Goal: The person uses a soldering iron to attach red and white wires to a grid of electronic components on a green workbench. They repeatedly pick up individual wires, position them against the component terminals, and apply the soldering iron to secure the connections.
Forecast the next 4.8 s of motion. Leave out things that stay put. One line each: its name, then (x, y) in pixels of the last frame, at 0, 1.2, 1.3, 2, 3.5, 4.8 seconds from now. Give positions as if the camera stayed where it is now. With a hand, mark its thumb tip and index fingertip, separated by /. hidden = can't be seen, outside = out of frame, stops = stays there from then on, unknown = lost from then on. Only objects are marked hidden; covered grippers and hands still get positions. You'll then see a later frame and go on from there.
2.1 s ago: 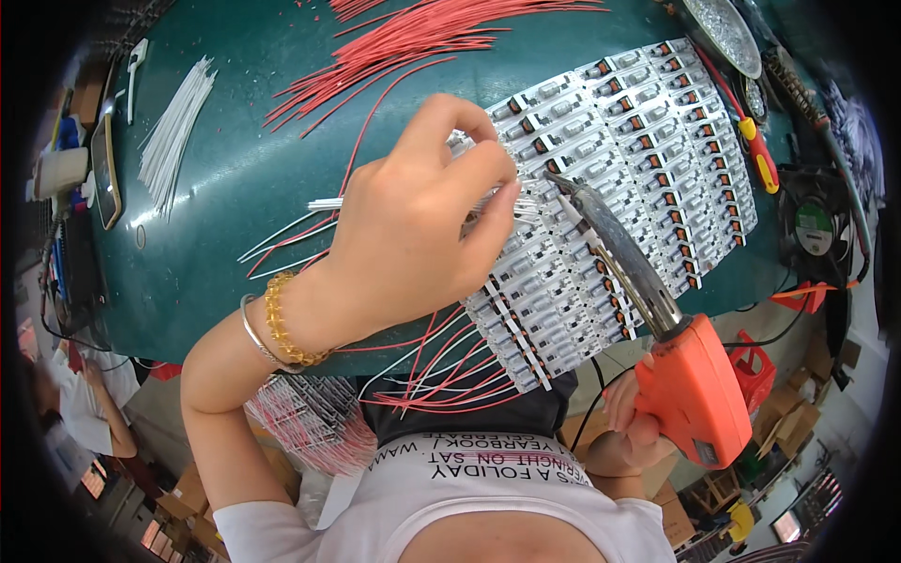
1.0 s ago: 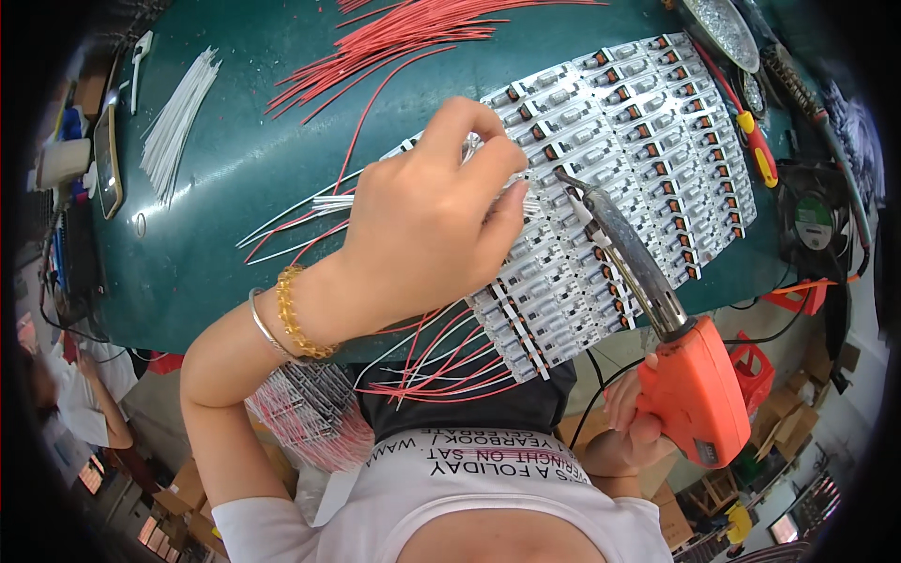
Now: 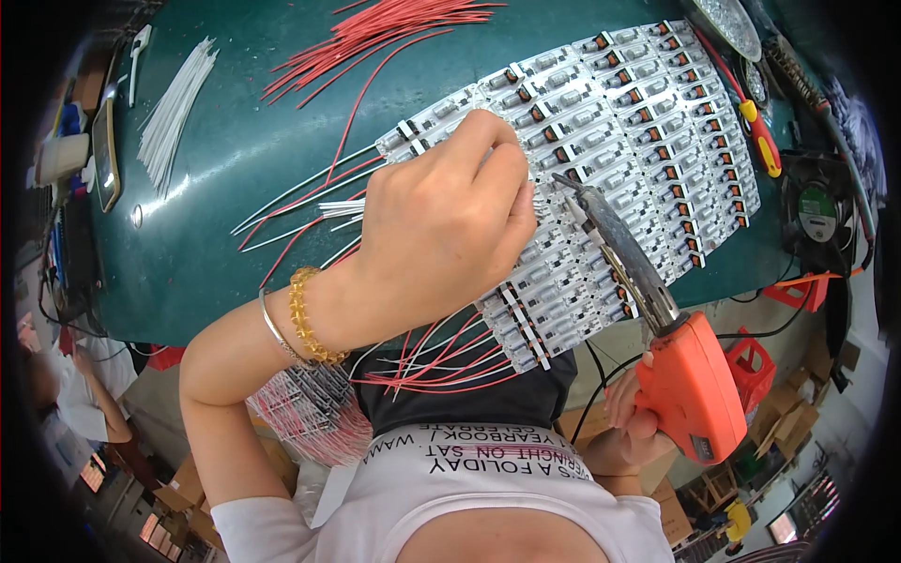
orange soldering gun: (676, 339) (673, 368) (672, 366) (680, 372) (680, 385) (677, 395)
bunch of white wires: (425, 207) (424, 206) (423, 207) (425, 207) (458, 266) (462, 265)
left hand: (510, 189)/(506, 189) (518, 213)/(513, 220) (517, 212)/(513, 221) (520, 204)/(512, 213) (538, 246)/(538, 253) (542, 246)/(541, 250)
right hand: (631, 430)/(650, 344) (627, 431)/(620, 417) (627, 428)/(620, 415) (617, 456)/(635, 384) (628, 470)/(643, 382) (631, 467)/(641, 400)

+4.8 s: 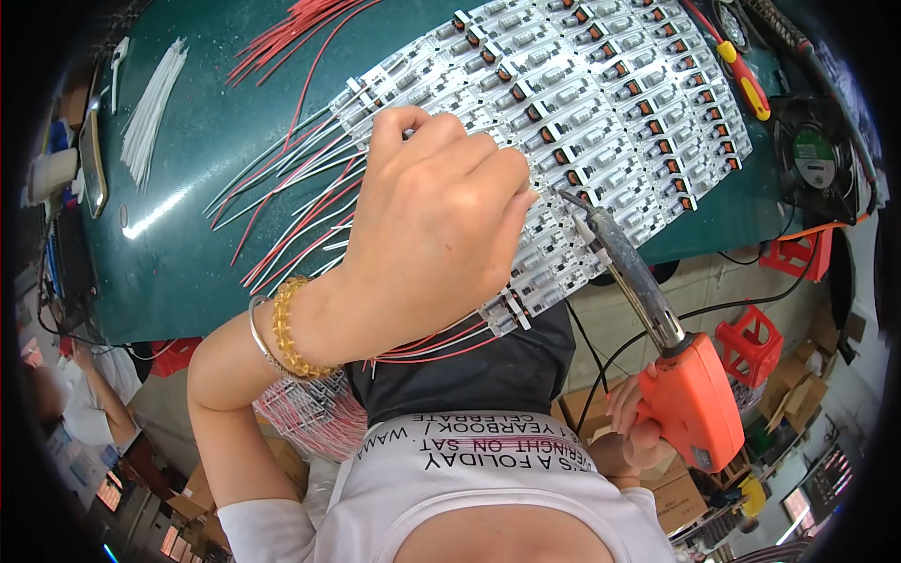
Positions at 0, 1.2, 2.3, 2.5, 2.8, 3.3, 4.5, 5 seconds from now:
orange soldering gun: (681, 358) (679, 360) (672, 357) (679, 357) (705, 351) (719, 328) (656, 377) (677, 383)
bunch of white wires: (427, 222) (440, 235) (439, 236) (435, 236) hidden hidden hidden hidden
bunch of white wires: hidden hidden hidden hidden hidden (161, 92) (445, 259) (447, 262)
left hand: (512, 197)/(509, 199) (520, 212)/(521, 216) (513, 214)/(516, 214) (514, 215)/(517, 215) (506, 217)/(510, 209) (168, 78)/(163, 81) (512, 242)/(503, 247) (512, 242)/(503, 247)
right hand: (636, 440)/(643, 366) (643, 434)/(654, 351) (642, 433)/(626, 404) (631, 443)/(646, 368) (656, 439)/(671, 338) (675, 412)/(681, 322) (616, 418)/(610, 422) (626, 451)/(635, 384)

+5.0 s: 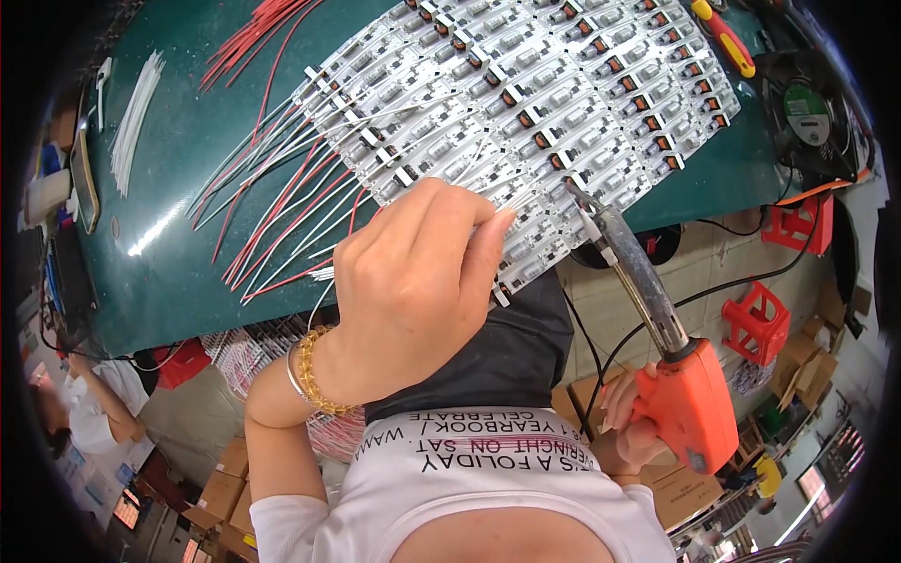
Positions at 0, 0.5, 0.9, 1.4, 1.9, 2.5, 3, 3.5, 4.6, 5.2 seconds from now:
orange soldering gun: (681, 363) (708, 365) (675, 373) (676, 379) (679, 390) (678, 392) (730, 351) (723, 292) (730, 272) (741, 236)
bunch of white wires: (420, 241) (403, 233) (432, 250) (438, 253) (450, 273) (464, 273) (240, 259) (145, 152) stops
left hand: (487, 216)/(477, 221) (504, 228)/(485, 232) (514, 225)/(515, 247) (519, 228)/(515, 244) (522, 250)/(519, 263) (529, 247)/(526, 258) (276, 174)/(273, 179) (223, 53)/(206, 39) outside (357, 32)/(333, 40)
right hand: (629, 438)/(636, 366) (658, 444)/(666, 349) (621, 448)/(636, 383) (613, 428)/(622, 413) (636, 468)/(644, 376) (616, 451)/(641, 379) (684, 425)/(686, 328) (683, 387)/(682, 289) (679, 366)/(687, 267) (679, 365)/(683, 224)

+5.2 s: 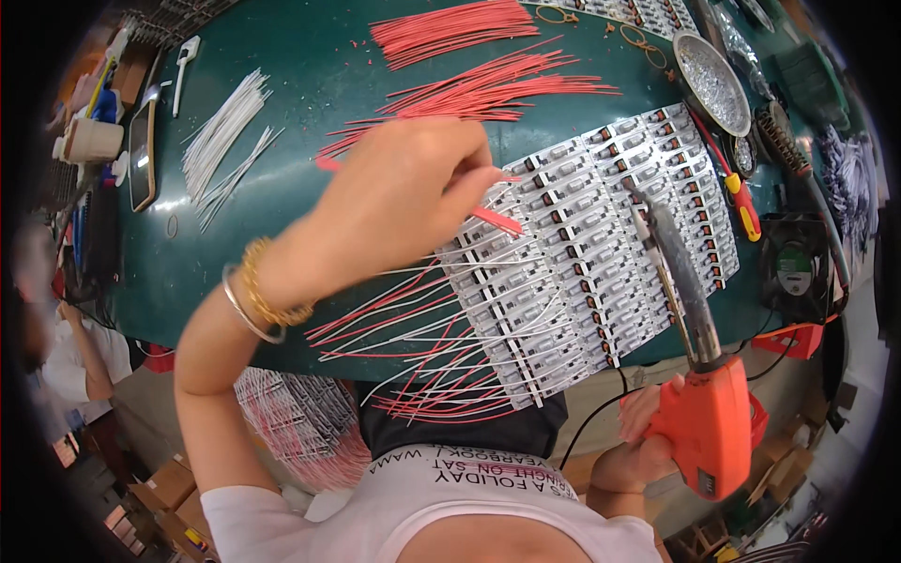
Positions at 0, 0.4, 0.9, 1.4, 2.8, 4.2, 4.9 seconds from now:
orange soldering gun: (708, 376) (661, 316) (655, 325) (666, 332) (679, 362) (647, 371) (670, 385)
bunch of red wires: (422, 194) (434, 216) (432, 216) (440, 217) (440, 228) (446, 242) (458, 249)
left hand: (487, 174)/(464, 171) (489, 196)/(468, 196) (485, 195)/(468, 197) (492, 200)/(493, 187) (495, 224)/(490, 219) (504, 239)/(499, 236) (509, 249)/(510, 242)
right hand: (650, 454)/(672, 360) (633, 411)/(641, 347) (625, 408)/(631, 359) (629, 427)/(648, 352) (641, 446)/(650, 372) (633, 430)/(622, 407) (633, 461)/(642, 385)

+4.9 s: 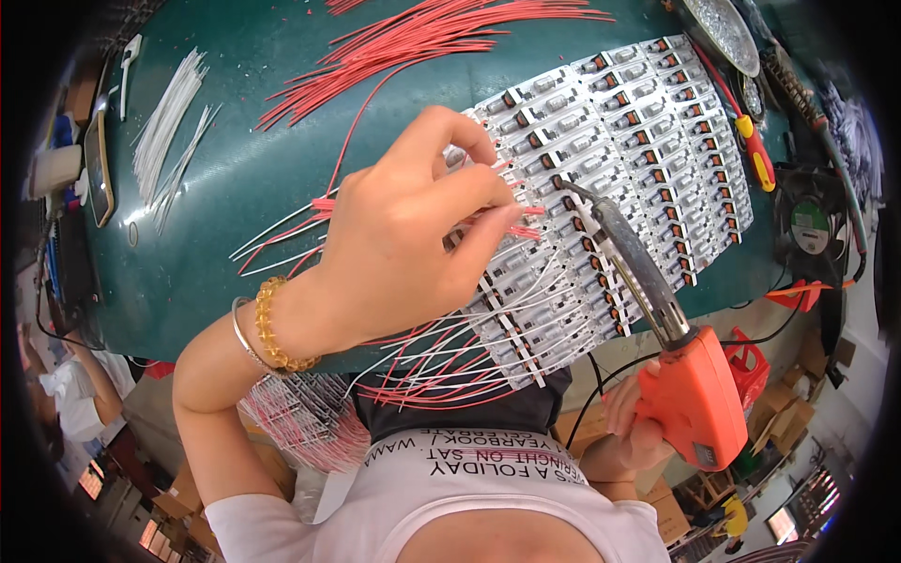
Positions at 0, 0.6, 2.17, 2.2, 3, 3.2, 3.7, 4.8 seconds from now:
orange soldering gun: (683, 352) (660, 357) (672, 370) (676, 372) (667, 385) (669, 381) (666, 395) (661, 390)
bunch of red wires: (427, 213) (423, 219) (436, 231) (439, 233) (440, 252) (439, 250) (445, 263) (443, 258)
left hand: (489, 207)/(489, 198) (492, 209)/(489, 205) (508, 230)/(508, 224) (509, 234)/(510, 227) (507, 248)/(508, 246) (509, 246)/(510, 244) (521, 267)/(520, 263) (521, 259)/(520, 259)
right hand: (645, 439)/(651, 350) (623, 421)/(617, 394) (636, 446)/(640, 378) (639, 449)/(646, 372) (630, 458)/(608, 422) (632, 454)/(625, 395) (639, 467)/(618, 429) (630, 461)/(612, 440)

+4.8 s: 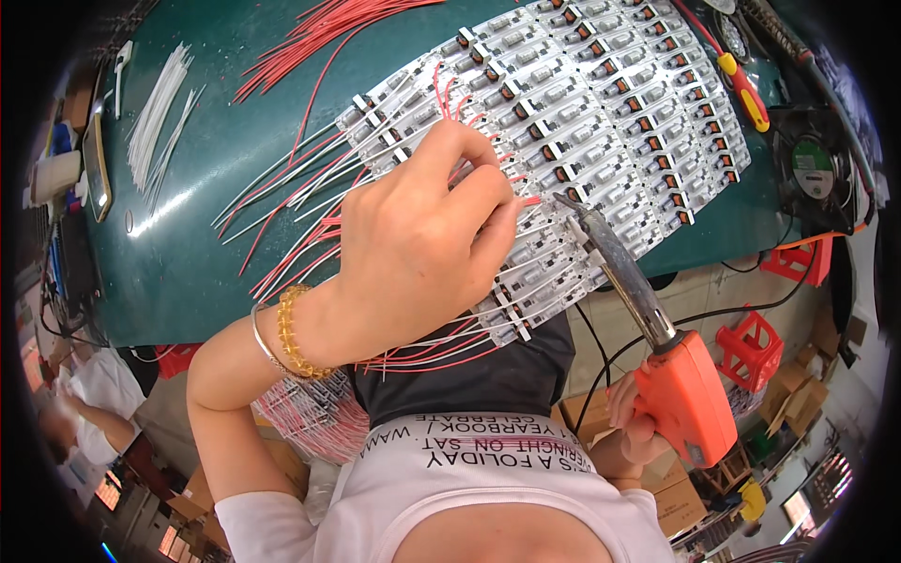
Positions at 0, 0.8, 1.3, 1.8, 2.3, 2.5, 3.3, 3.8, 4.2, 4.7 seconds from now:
orange soldering gun: (670, 355) (697, 367) (657, 370) (670, 377) (656, 380) (651, 386) (764, 327) (779, 331) (729, 364) (662, 396)
bunch of red wires: (427, 217) (435, 224) (426, 223) (430, 220) (427, 227) (431, 226) (409, 196) stops
bunch of red wires: hidden hidden hidden hidden hidden hidden hidden outside (471, 183) (470, 294)
left hand: (499, 202)/(495, 199) (501, 225)/(504, 228) (508, 231)/(511, 233) (511, 231)/(515, 233) (518, 247)/(517, 248) (521, 247)/(520, 249) outside outside (476, 167)/(454, 172) (505, 287)/(494, 303)
right hand: (638, 435)/(619, 415) (652, 448)/(659, 354) (615, 417)/(611, 414) (620, 435)/(612, 419) (612, 444)/(616, 420) (607, 442)/(620, 413) (721, 395)/(714, 376) (727, 404)/(750, 328) (693, 441)/(683, 359) (615, 441)/(612, 428)

